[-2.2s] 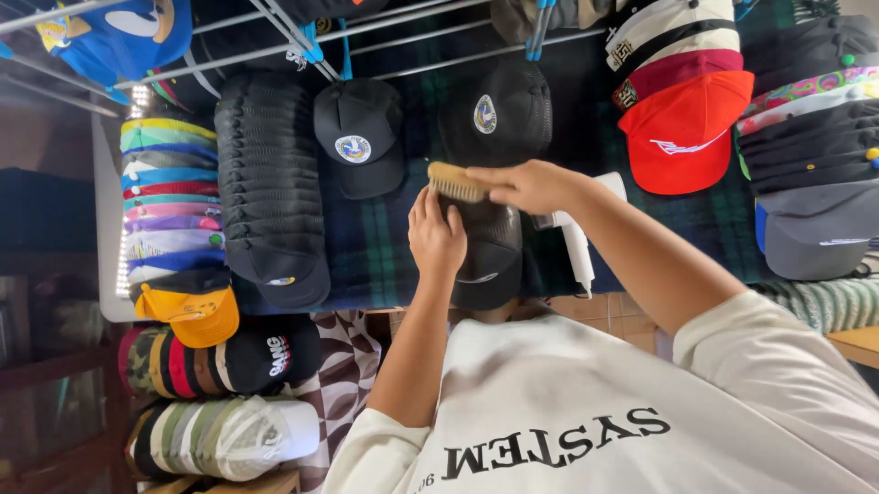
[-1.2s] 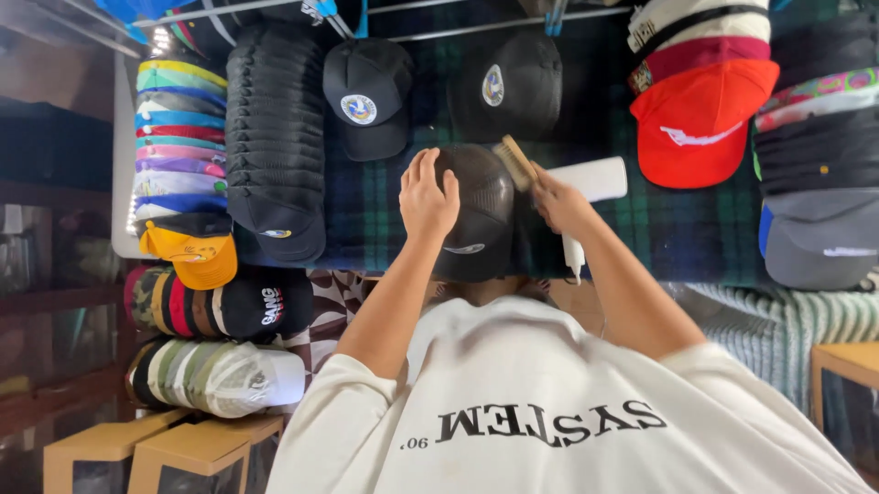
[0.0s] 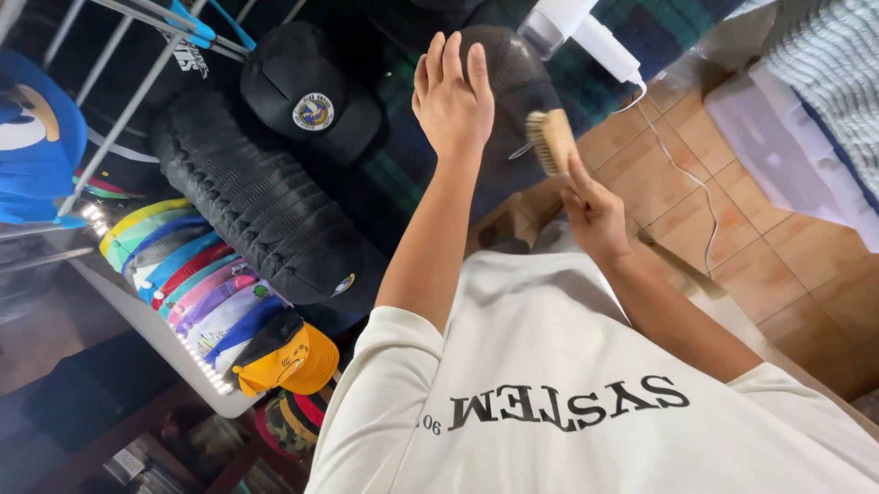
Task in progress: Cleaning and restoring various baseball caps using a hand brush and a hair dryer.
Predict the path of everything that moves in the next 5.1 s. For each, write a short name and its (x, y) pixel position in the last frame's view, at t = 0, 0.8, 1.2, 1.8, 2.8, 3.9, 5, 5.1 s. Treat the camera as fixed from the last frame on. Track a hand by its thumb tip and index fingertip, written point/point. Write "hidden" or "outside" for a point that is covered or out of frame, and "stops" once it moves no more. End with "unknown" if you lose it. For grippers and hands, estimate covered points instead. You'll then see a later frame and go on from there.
wooden hand brush: (558, 148) (565, 95) (576, 198) (549, 244) (529, 190) (586, 64) (466, 105) (406, 136)
left hand: (477, 54)/(457, 36) (477, 69)/(455, 41) (480, 70)/(458, 41) (482, 69)/(459, 43) (478, 67)/(449, 45) (456, 73)/(448, 46) (485, 144)/(463, 134) (430, 162)/(423, 161)
right hand: (569, 190)/(573, 158) (564, 134)/(575, 99) (585, 233)/(591, 201) (572, 274)/(565, 244) (558, 205)/(536, 205) (602, 101)/(599, 74) (484, 94)/(459, 35) (487, 97)/(463, 39)

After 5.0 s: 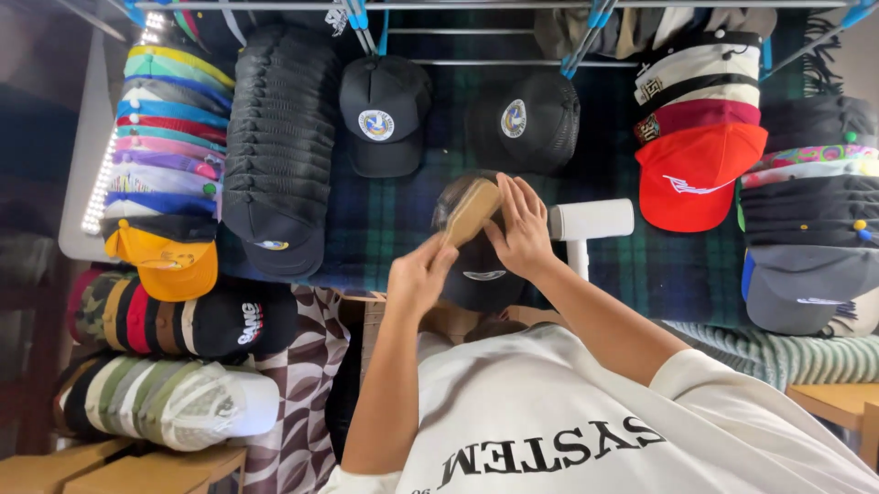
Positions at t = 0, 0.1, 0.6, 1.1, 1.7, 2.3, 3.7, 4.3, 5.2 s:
wooden hand brush: (467, 217) (416, 197) (465, 159) (428, 200) (422, 240) (463, 187) (422, 264) (432, 279) (520, 305)
left hand: (456, 250)/(449, 231) (414, 226)/(411, 221) (437, 181)/(438, 172) (414, 221)/(417, 219) (417, 260)/(411, 250) (445, 226)/(442, 208) (424, 292)/(420, 286) (439, 308)/(441, 307) (498, 327)/(495, 304)
right hand: (484, 222)/(500, 177) (484, 225)/(500, 180) (485, 226)/(501, 184) (492, 224)/(504, 186) (491, 223)/(502, 186) (493, 223)/(505, 187) (500, 219)/(504, 189) (501, 220)/(505, 190) (525, 225)/(527, 197)

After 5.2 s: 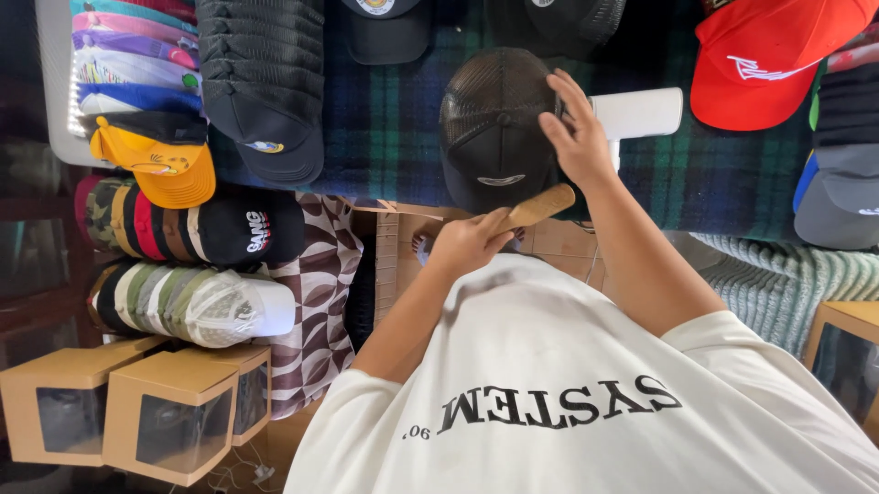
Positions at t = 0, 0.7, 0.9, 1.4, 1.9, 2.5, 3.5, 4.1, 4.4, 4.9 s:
wooden hand brush: (533, 210) (620, 131) (676, 176) (692, 176) (688, 188) stops
white hair dryer: (632, 115) (632, 115) (632, 115) (632, 115) (648, 109) (550, 162) (494, 24) (595, 62) (557, 48) (631, 81)
left hand: (508, 234)/(505, 210) (581, 168)/(576, 140) (632, 234)/(640, 211) (528, 104)/(525, 76) (515, 101)/(519, 83) (492, 164)/(478, 89) (433, 165)/(439, 112) (438, 147)/(443, 101) (472, 79)/(471, 31) (514, 84)/(515, 52)
right hand: (544, 115)/(548, 79) (608, 187)/(599, 163) (630, 188)/(639, 169) (654, 187)/(708, 155) (610, 170)/(615, 152) (522, 217)/(524, 242) (479, 90)/(497, 84) (567, 125)/(587, 114) (559, 106)/(578, 78) (629, 124)/(636, 139)

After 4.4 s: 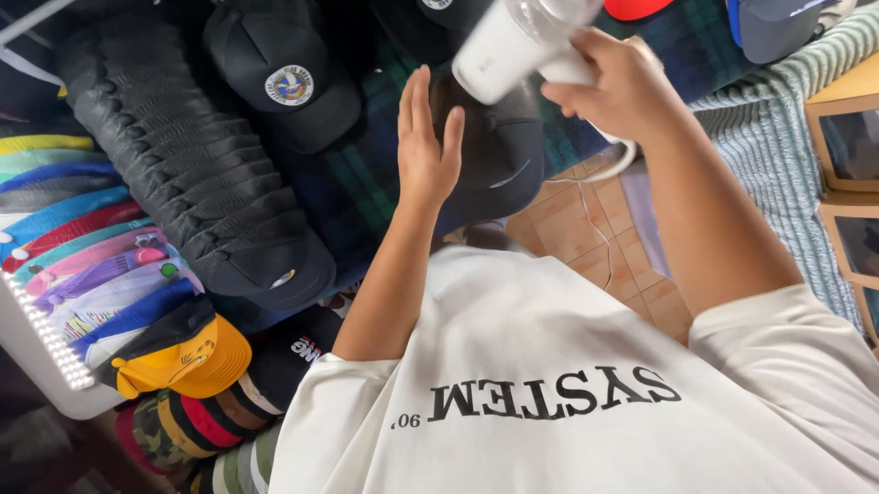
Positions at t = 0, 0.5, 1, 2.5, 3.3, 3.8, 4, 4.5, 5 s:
white hair dryer: (522, 41) (591, 23) (529, 4) (618, 110) (591, 163) (585, 196) (568, 224) (517, 228) (483, 228)
left hand: (454, 111)/(424, 71) (481, 91)/(467, 64) (470, 96)/(463, 69) (485, 105)/(481, 79) (479, 123)/(489, 98) (480, 122)/(488, 97) (479, 123)/(488, 99) (482, 121)/(488, 97) (454, 278)/(438, 201)
right hand: (553, 88)/(551, 54) (600, 64)/(612, 72) (558, 31)/(555, 16) (596, 169)/(607, 159) (556, 198)/(578, 195) (547, 224)/(566, 222) (539, 252)/(551, 253) (496, 263)/(517, 281) (476, 270)/(498, 262)

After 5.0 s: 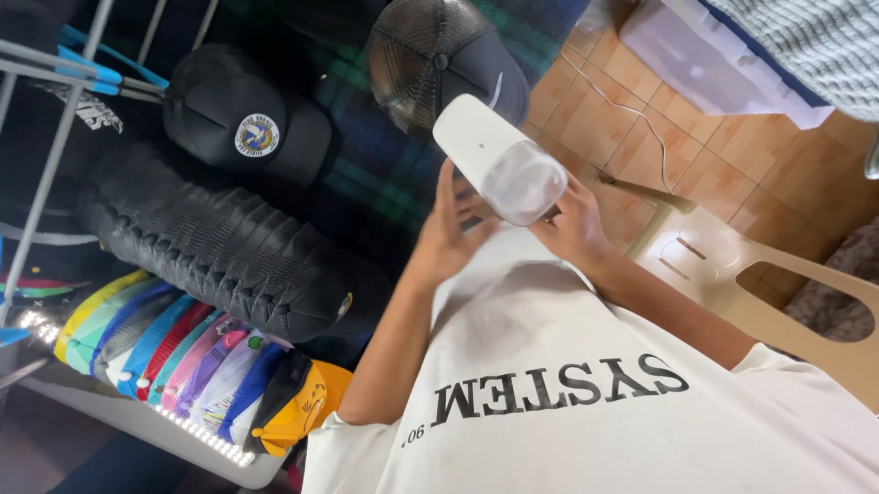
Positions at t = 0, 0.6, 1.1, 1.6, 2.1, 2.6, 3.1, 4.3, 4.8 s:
white hair dryer: (500, 162) (454, 160) (360, 122) (294, 53) (292, 61) (339, 156) (321, 126) outside outside
left hand: (498, 225)/(447, 162) (471, 207)/(410, 153) (405, 153)/(366, 130) (332, 73)/(317, 68) (332, 90)/(320, 84) (371, 168)/(375, 178) (359, 137)/(342, 124) outside (438, 3)/outside
right hand: (517, 206)/(534, 188) (489, 179)/(475, 171) (505, 71)/(482, 62) (459, 43)/(442, 22) (444, 43)/(413, 14) (444, 38)/(416, 13) (447, 37)/(413, 10) (520, 5)/outside outside

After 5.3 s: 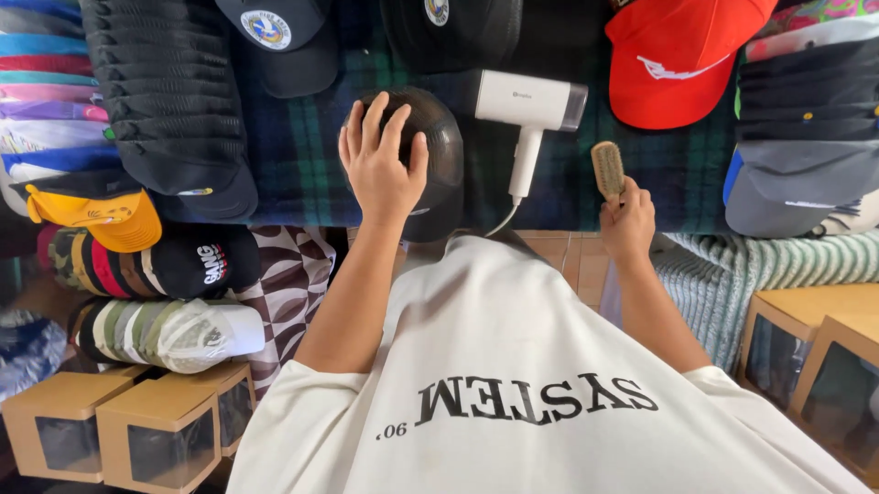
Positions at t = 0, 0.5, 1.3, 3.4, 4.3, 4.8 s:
wooden hand brush: (611, 184) (540, 173) (401, 165) (370, 71) (410, 71) (437, 273)
left hand: (419, 132)/(408, 108) (413, 169)/(374, 126) (387, 222)/(348, 167) (396, 209)/(371, 204) (401, 217)/(352, 176) (394, 217)/(385, 205)
right hand: (605, 205)/(626, 177) (551, 205)/(555, 160) (427, 186)/(404, 165) (401, 53)/(397, 48) (443, 83)/(437, 64) (451, 299)/(457, 283)

